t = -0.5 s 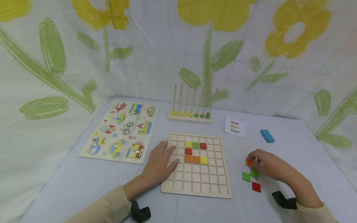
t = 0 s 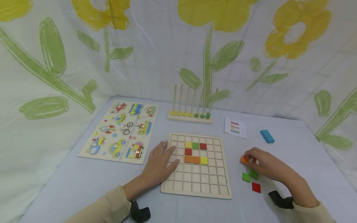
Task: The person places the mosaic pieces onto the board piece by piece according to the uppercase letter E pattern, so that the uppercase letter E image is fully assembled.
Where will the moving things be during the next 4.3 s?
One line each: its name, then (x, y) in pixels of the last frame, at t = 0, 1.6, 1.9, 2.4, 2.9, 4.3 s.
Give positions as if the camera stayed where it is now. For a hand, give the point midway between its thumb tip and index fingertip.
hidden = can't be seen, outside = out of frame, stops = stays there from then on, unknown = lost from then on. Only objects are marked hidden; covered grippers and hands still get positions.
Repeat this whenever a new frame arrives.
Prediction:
orange square tile: (245, 160) (189, 167) stops
green square tile: (254, 175) (254, 175) (254, 175) (254, 175) (254, 175) (230, 166)
right hand: (243, 163) (187, 171) (187, 171) (210, 164) (246, 176) (229, 170)

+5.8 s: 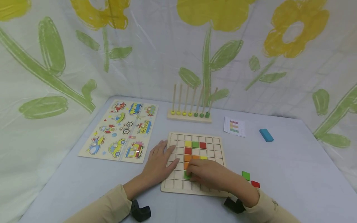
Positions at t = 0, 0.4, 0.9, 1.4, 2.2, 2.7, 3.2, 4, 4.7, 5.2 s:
red square tile: (255, 184) (255, 184) (254, 183) (253, 183) (242, 179) (218, 173) (199, 176) stops
green square tile: (246, 176) (246, 176) (246, 175) (240, 174) (240, 174) hidden hidden hidden hidden (233, 171)
right hand: (186, 180) (193, 176) (238, 177) (246, 183) (239, 181) (216, 178) (197, 180) (193, 179) (209, 174) (228, 174)

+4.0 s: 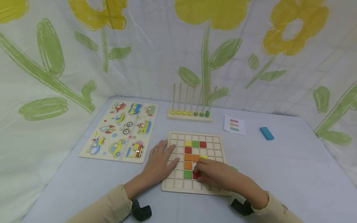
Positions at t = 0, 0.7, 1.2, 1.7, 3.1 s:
green square tile: hidden hidden (233, 170) (234, 169) (206, 176)
right hand: (193, 179) (209, 173) (228, 173) (231, 171) (204, 178)

